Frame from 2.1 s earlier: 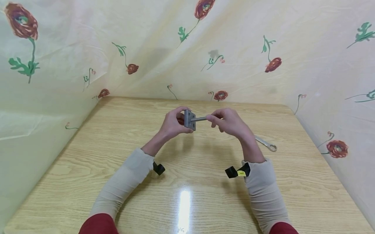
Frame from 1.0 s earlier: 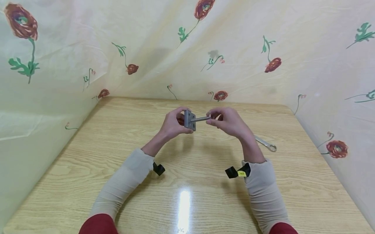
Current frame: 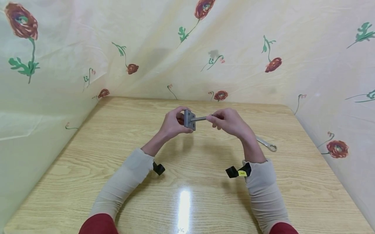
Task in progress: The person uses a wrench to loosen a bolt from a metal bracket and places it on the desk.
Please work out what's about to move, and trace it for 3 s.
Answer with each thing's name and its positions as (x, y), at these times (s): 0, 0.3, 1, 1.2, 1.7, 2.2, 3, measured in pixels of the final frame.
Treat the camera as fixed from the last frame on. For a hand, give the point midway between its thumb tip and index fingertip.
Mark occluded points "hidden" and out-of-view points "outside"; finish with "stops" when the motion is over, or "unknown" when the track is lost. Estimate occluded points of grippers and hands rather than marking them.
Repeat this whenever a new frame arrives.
gray square metal bracket: (190, 120) (190, 121) (191, 121) (190, 120) (185, 115) (176, 119) (174, 124)
left hand: (198, 121) (198, 121) (199, 121) (198, 120) (193, 116) (183, 119) (179, 124)
right hand: (214, 120) (214, 120) (214, 119) (214, 119) (219, 114) (218, 120) (213, 125)

